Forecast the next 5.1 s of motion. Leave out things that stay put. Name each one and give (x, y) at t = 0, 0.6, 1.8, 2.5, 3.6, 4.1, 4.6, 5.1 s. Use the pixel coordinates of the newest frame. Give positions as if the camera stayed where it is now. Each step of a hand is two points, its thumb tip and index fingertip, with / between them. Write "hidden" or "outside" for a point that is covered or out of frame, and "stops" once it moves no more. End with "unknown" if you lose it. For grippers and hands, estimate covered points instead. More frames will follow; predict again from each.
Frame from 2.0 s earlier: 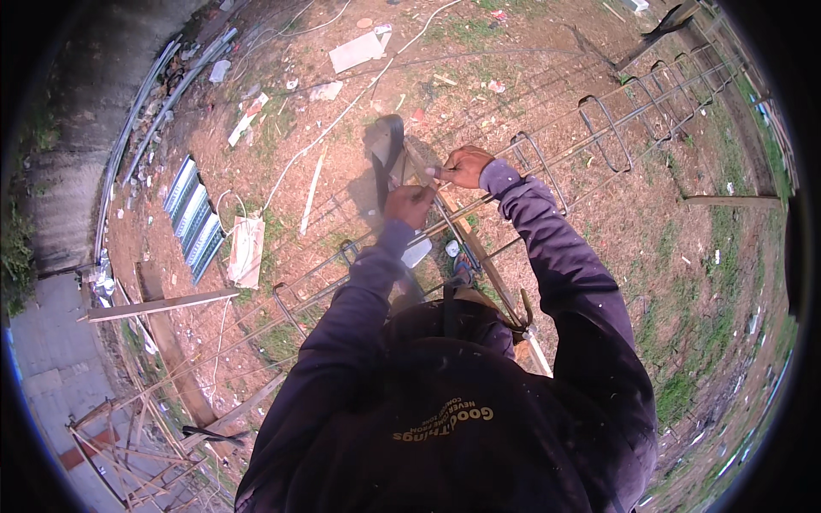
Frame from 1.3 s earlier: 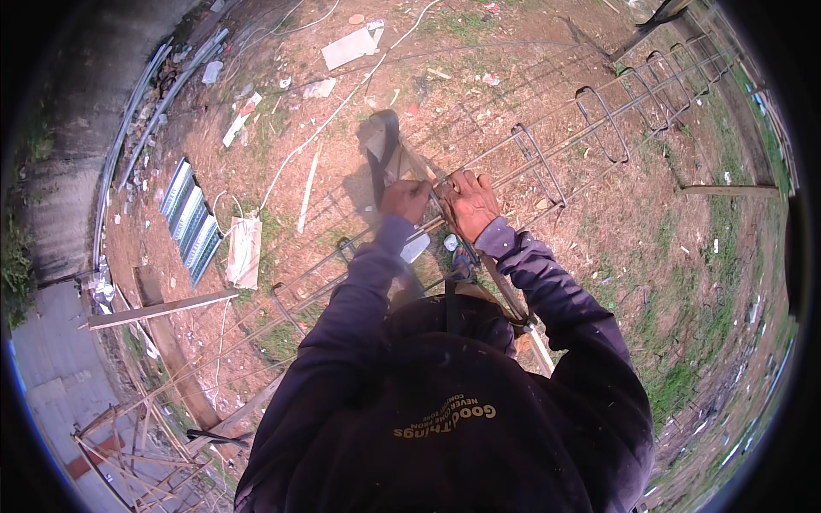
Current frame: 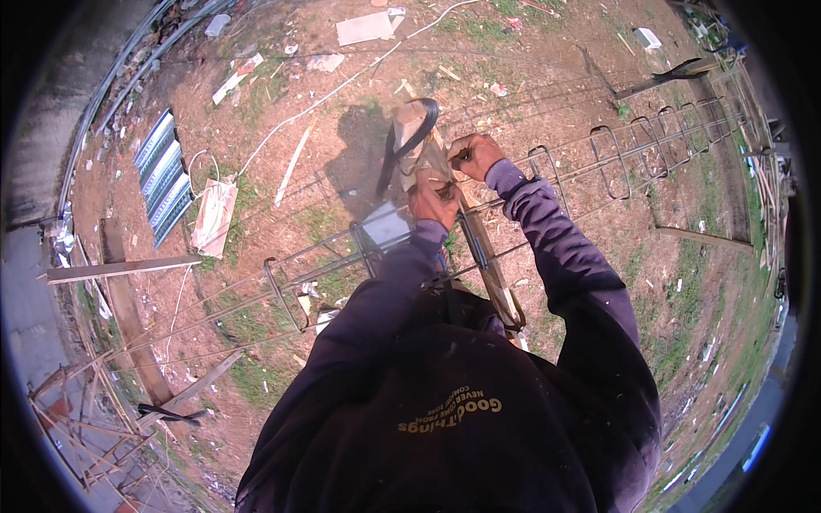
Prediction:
yellow-handled pincers: (517, 312) hidden (560, 175) (472, 144) (504, 173) (476, 134) (486, 128) (451, 91)
thin piece of tie wire: (452, 173) (437, 184) (435, 189) (439, 185) hidden hidden hidden hidden
left hand: (453, 187)/(439, 173) (460, 195)/(453, 177) (440, 198)/(438, 179) (435, 191)/(434, 181) (520, 167)/(512, 158) (509, 90)/(495, 94) (521, 123)/(493, 114) (506, 88)/(479, 88)
right hand: (455, 167)/(452, 160) (454, 192)/(464, 186) (554, 182)/(558, 156) (460, 145)/(463, 132) (453, 159)/(462, 147) (438, 134)/(447, 123) (440, 156)/(449, 147) (427, 132)/(434, 127)

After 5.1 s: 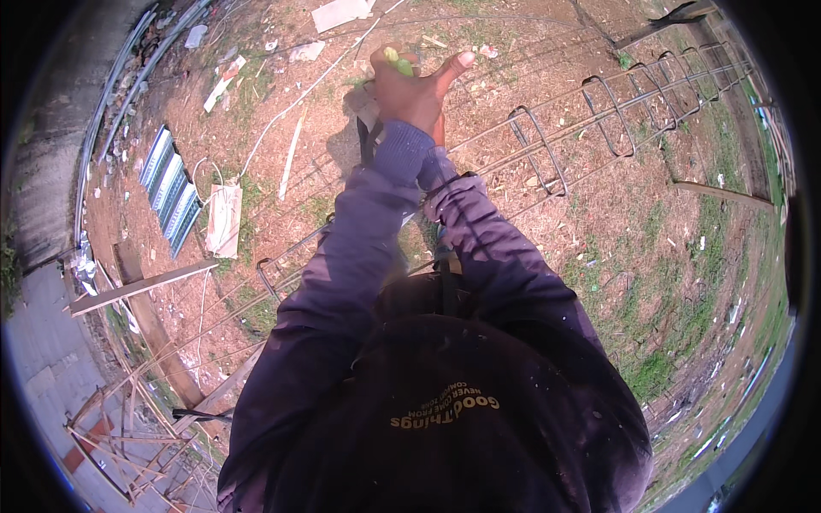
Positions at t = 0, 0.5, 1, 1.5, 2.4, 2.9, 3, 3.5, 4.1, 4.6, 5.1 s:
yellow-handled pincers: (400, 65) (386, 87) (386, 137) (497, 230) (543, 335) (531, 307) (529, 306) (524, 320) (518, 312) stops
left hand: (454, 50)/(429, 56) (446, 75)/(415, 68) (384, 89)/(391, 88) (406, 94)/(405, 67) (379, 96)/(389, 83) (387, 93)/(396, 77) (389, 88)/(399, 77) (391, 77)/(397, 74) (383, 73)/(391, 69) (393, 75)/(397, 66) unknown
right hand: (387, 113)/(395, 105) (379, 120)/(398, 108) (370, 173)/(376, 129) (482, 245)/(484, 205) (529, 329)/(534, 313) (524, 319)/(527, 311) (524, 316)/(527, 311) (514, 330)/(545, 318) (471, 372)/(489, 370) (436, 353)/(447, 349) (461, 382)/(466, 377)

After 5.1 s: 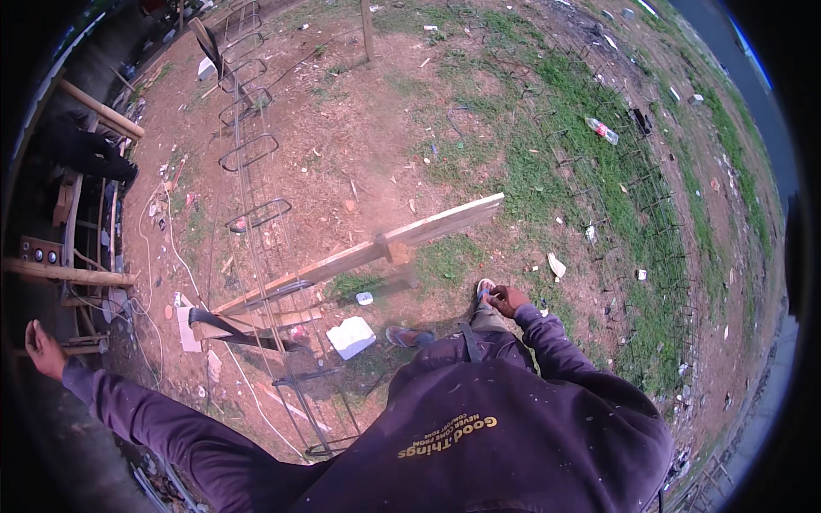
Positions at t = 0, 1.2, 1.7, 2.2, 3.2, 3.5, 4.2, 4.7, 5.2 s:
thin piece of tie wire: hidden (575, 102) (516, 79) hidden hidden hidden (265, 106) (286, 163) (278, 150)
left hand: (38, 315)/(34, 315) (571, 79)/(559, 77) (485, 52)/(481, 57) (341, 80)/(330, 83) (260, 199)/(249, 203) (241, 199)/(227, 200) (244, 113)/(247, 115) (271, 164)/(265, 168) (262, 145)/(276, 154)
right hand: (486, 301)/(490, 294) (588, 106)/(577, 119) (527, 85)/(518, 96) (483, 35)/(488, 41) (333, 67)/(347, 69) (311, 66)/(321, 65) (286, 89)/(285, 101) (309, 154)/(313, 158) (284, 150)/(287, 154)

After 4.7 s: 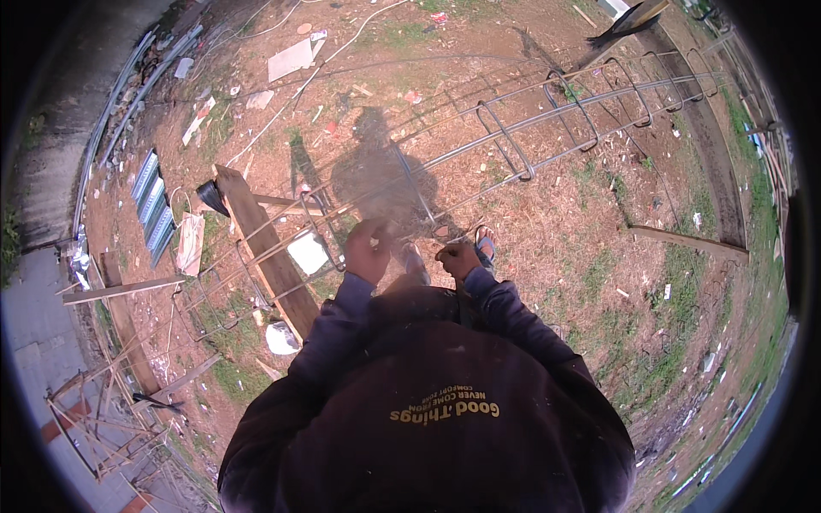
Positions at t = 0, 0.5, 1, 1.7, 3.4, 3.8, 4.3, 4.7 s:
yellow-handled pincers: (329, 361) (329, 361) (329, 361) (329, 361) hidden (332, 365) (269, 348) (501, 247)
thin piece of tie wire: (413, 237) (430, 225) (438, 226) (433, 198) (351, 250) (376, 240) (406, 229) (429, 220)
left hand: (394, 237)/(391, 224) (428, 206)/(424, 223) (433, 211)/(427, 220) (436, 207)/(434, 215) (357, 238)/(349, 234) (335, 372)/(321, 369) (256, 341)/(248, 345) (424, 211)/(414, 209)
right hand: (438, 254)/(437, 256) (432, 231)/(429, 233) (446, 236)/(444, 233) (442, 195)/(449, 190) (471, 277)/(473, 266) (383, 296)/(377, 279) (303, 367)/(265, 312) (490, 265)/(490, 222)

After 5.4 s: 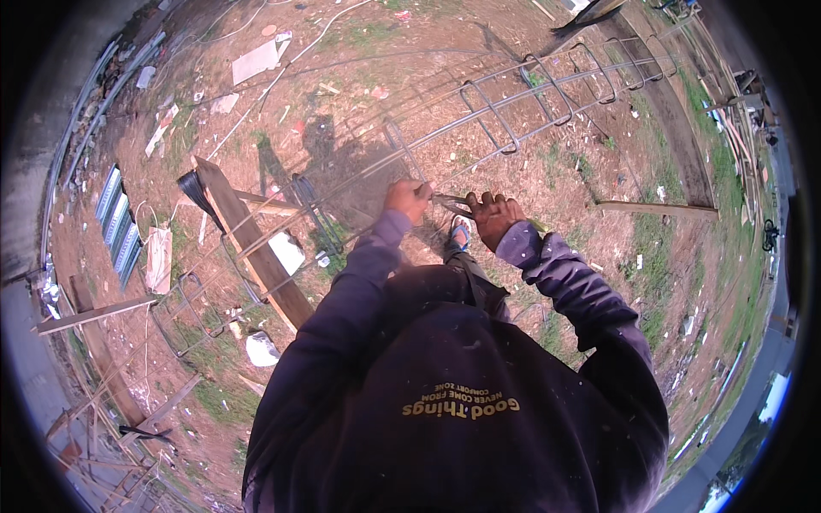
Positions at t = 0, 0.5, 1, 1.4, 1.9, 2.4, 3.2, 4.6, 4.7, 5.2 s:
yellow-handled pincers: (472, 209) (471, 192) (472, 202) (469, 213) (474, 204) (473, 218) (476, 217) (475, 225) stops
right hand: (482, 220)/(470, 196) (485, 197)/(482, 189) (487, 220)/(481, 189) (480, 232)/(480, 207) (489, 222)/(492, 197) (476, 224)/(485, 232) (475, 240)/(487, 232) (467, 234)/(480, 240) (474, 241)/(483, 224) (471, 223)/(477, 230)

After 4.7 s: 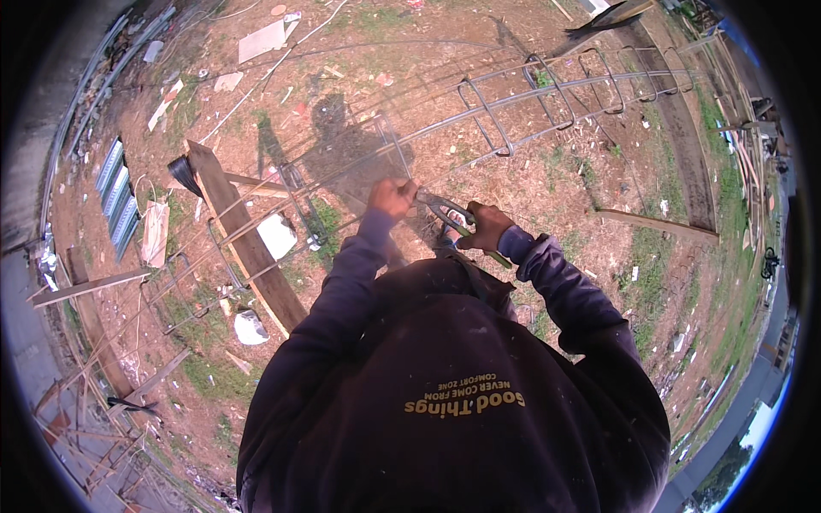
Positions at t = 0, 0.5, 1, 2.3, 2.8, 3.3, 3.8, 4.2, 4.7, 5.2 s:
yellow-handled pincers: (459, 221) (456, 226) (454, 221) (437, 118) (447, 121) stops
thin piece of tie wire: (416, 194) (414, 192) (415, 193) (357, 245) (401, 206) (457, 204) (507, 208) (550, 187) (540, 137) (537, 132)
left hand: (417, 182)/(408, 189) (416, 183)/(405, 191) (412, 181)/(405, 195) (359, 243)/(365, 255) (389, 207)/(397, 222) (441, 176)/(447, 189) (495, 211)/(480, 209) (530, 160)/(538, 168) (543, 138)/(537, 126) (530, 115)/(522, 120)
right hand: (457, 243)/(469, 226) (455, 224)/(462, 231) (446, 228)/(454, 225) (445, 148)/(444, 107) (423, 205)/(415, 187) (472, 244)/(463, 220) (532, 228)/(530, 220) (547, 205)/(535, 212) (546, 180)/(539, 177) (549, 138)/(545, 134)

